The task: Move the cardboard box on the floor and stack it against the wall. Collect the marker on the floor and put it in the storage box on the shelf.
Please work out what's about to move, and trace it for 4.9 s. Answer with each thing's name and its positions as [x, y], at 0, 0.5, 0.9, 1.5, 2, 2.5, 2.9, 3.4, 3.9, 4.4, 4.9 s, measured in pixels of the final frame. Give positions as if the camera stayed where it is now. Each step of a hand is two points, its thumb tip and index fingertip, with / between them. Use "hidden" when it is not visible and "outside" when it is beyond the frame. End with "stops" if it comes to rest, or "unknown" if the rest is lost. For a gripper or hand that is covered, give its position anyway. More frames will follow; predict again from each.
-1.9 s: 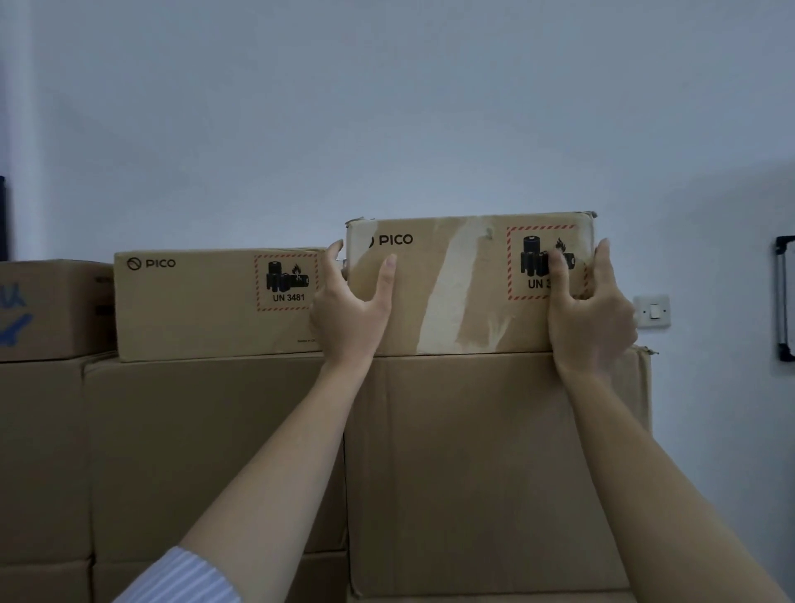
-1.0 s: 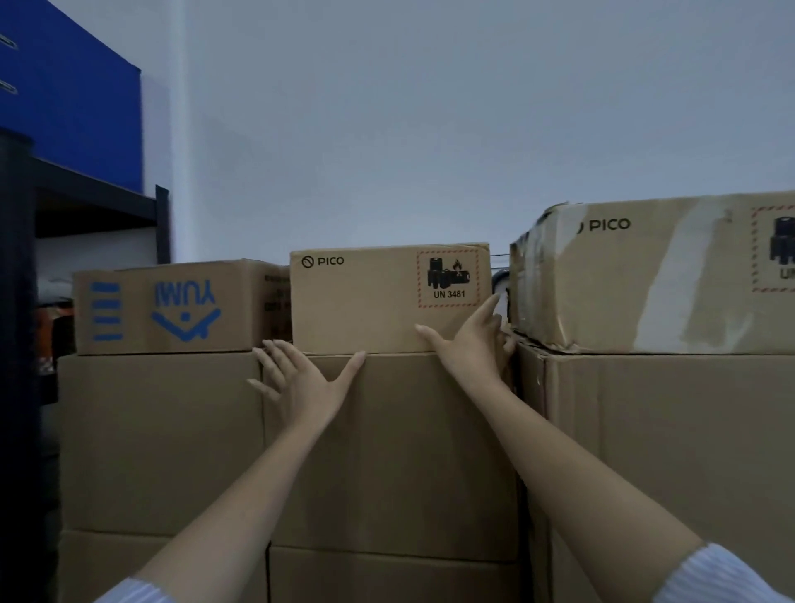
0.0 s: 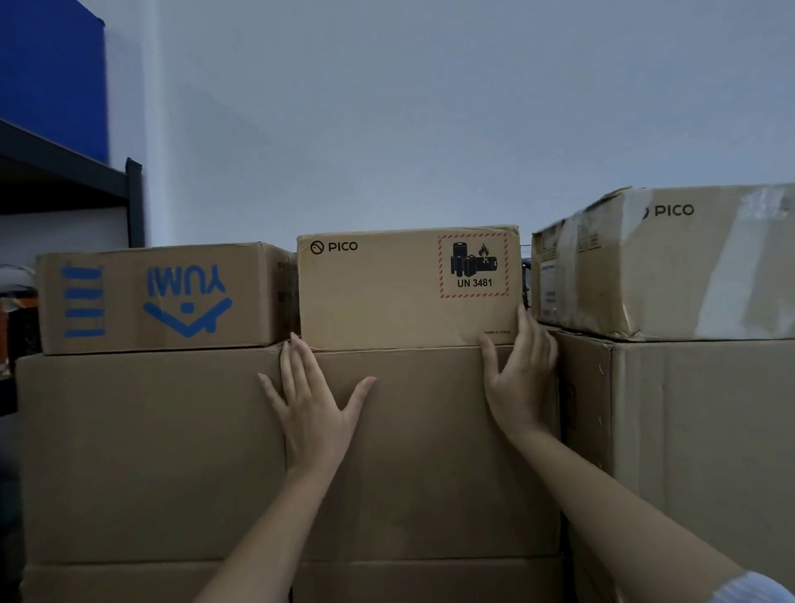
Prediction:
clean PICO cardboard box: [409, 287] [439, 300] [439, 300] hidden hidden hidden hidden hidden hidden hidden hidden
left hand: [368, 377]/[294, 341] [300, 486]/[258, 445] outside unknown
right hand: [487, 332]/[523, 309] [428, 439]/[430, 397] outside unknown

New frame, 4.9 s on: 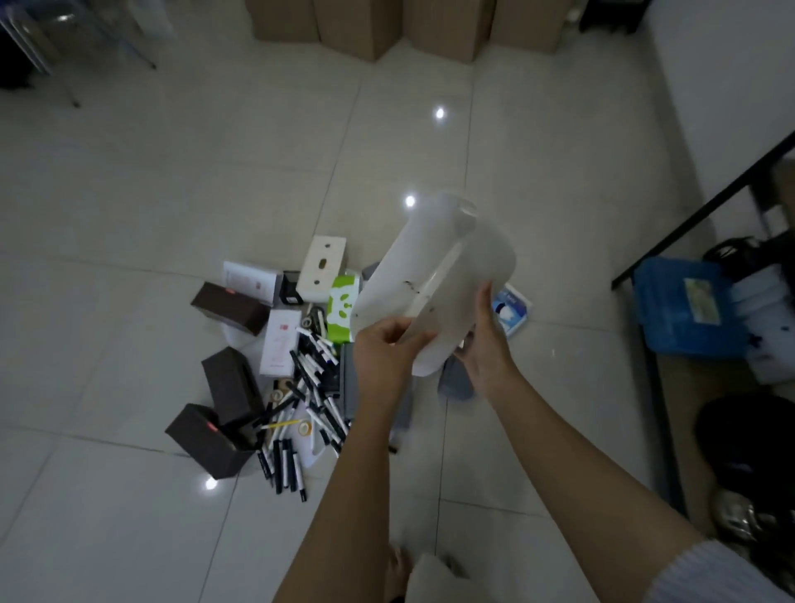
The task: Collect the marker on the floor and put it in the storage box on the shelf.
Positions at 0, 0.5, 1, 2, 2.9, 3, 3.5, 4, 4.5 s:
white plastic storage basket: [435, 280] [600, 142] outside hidden hidden hidden hidden hidden hidden
left hand: [429, 331]/[426, 331] [622, 228]/[612, 204] unknown
right hand: [477, 277]/[461, 288] [773, 127]/[762, 176] unknown

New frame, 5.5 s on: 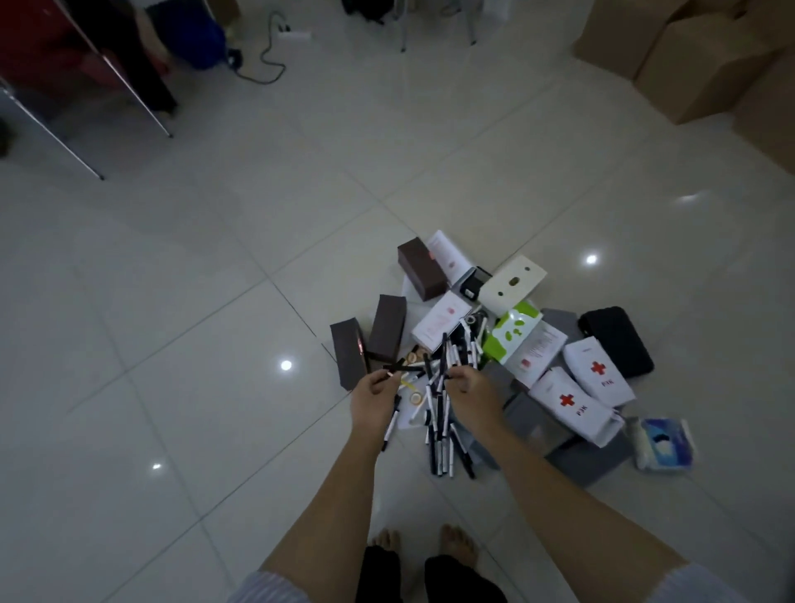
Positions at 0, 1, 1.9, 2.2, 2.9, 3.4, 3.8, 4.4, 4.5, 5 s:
bunch of mostly black markers: hidden [384, 416] [388, 406] [375, 408] [375, 408] [365, 399] [360, 410] [355, 417] [360, 416] [404, 407]
bunch of mostly white markers: hidden hidden hidden [413, 397] [400, 413] [397, 413] [387, 407] [388, 418] [394, 417] [435, 401]
left hand: [398, 374]/[389, 374] [384, 402]/[379, 401] [381, 412]/[381, 411] [377, 413]/[375, 411] [381, 416]/[374, 413] [367, 402]/[366, 404] [368, 417]/[357, 412] [361, 424]/[358, 423] [366, 424]/[364, 421] [413, 408]/[411, 412]
right hand: [453, 380]/[446, 374] [399, 392]/[398, 392] [386, 421]/[391, 424] [407, 397]/[408, 398] [398, 400]/[399, 409] [384, 405]/[390, 409] [376, 403]/[382, 403] [376, 414]/[380, 412] [385, 414]/[388, 415] [432, 405]/[436, 400]

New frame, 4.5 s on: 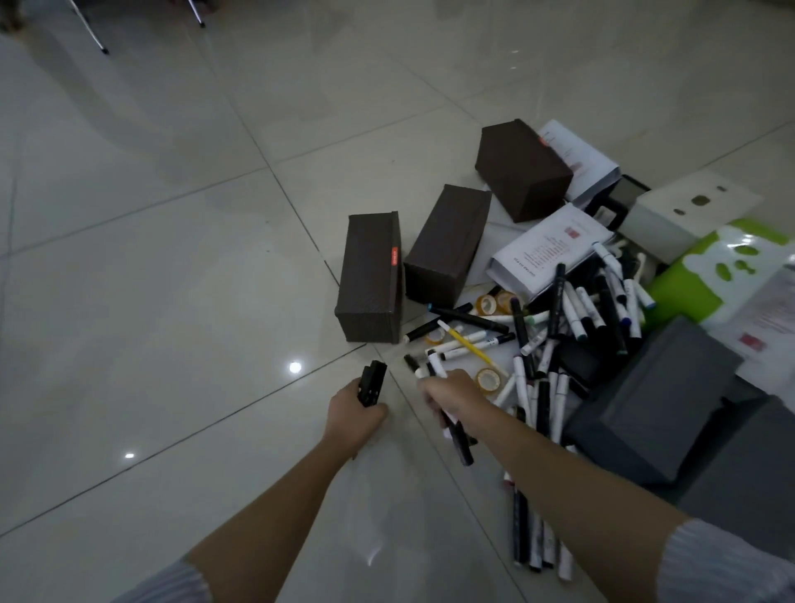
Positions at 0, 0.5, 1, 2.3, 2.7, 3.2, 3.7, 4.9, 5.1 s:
bunch of mostly black markers: [370, 385] [469, 383] [476, 422] [461, 419] [476, 375] [496, 384] [457, 408] [545, 127] outside
bunch of mostly white markers: [443, 403] [538, 384] [528, 384] [580, 409] [566, 402] [566, 403] [547, 410] [639, 184] outside
left hand: [379, 409]/[376, 400] [487, 391]/[482, 399] [518, 438]/[490, 434] [485, 421]/[472, 407] [495, 387]/[475, 370] [498, 392]/[494, 372] [485, 401]/[487, 393] [603, 32]/[600, 63] unknown
right hand: [424, 393]/[432, 394] [532, 393]/[539, 386] [517, 392]/[537, 387] [571, 395]/[572, 397] [557, 409]/[580, 401] [552, 401]/[571, 398] [539, 376]/[536, 385] [614, 125]/[621, 122] unknown

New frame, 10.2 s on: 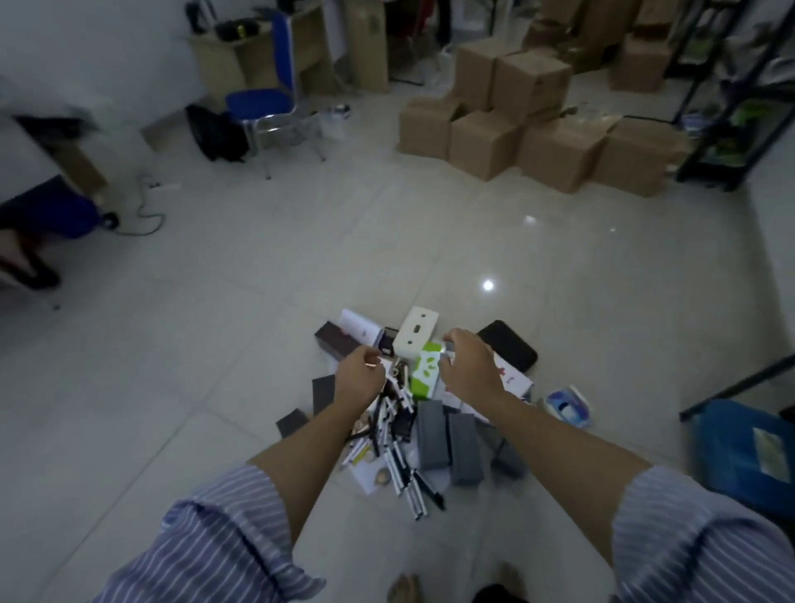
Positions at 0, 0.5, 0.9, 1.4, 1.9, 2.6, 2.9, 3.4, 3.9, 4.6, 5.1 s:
small bunch of white markers: hidden [390, 466] [390, 466] [390, 466] [390, 474] [377, 473] [384, 466] [390, 471] [389, 487] [388, 492] [384, 501]
small bunch of black and white markers: hidden hidden hidden [399, 461] [399, 455] [404, 455] [399, 461] [405, 459] [409, 470] stops
left hand: [380, 364]/[376, 356] [337, 420]/[334, 414] [352, 445]/[351, 442] [366, 443]/[367, 442] [390, 466]/[383, 465] [382, 454]/[379, 460] [391, 461]/[386, 464] [399, 463]/[386, 461] [396, 472]/[390, 475] [398, 481]/[388, 485] [393, 496]/[380, 493]
right hand: [444, 356]/[446, 343] [384, 396]/[382, 388] [382, 428]/[381, 427] [390, 435]/[391, 439] [399, 453]/[402, 449] [398, 454]/[402, 457] [394, 466]/[402, 464] [400, 453]/[401, 456] [413, 470]/[413, 475] [409, 478]/[414, 476] [398, 465]/[405, 462]

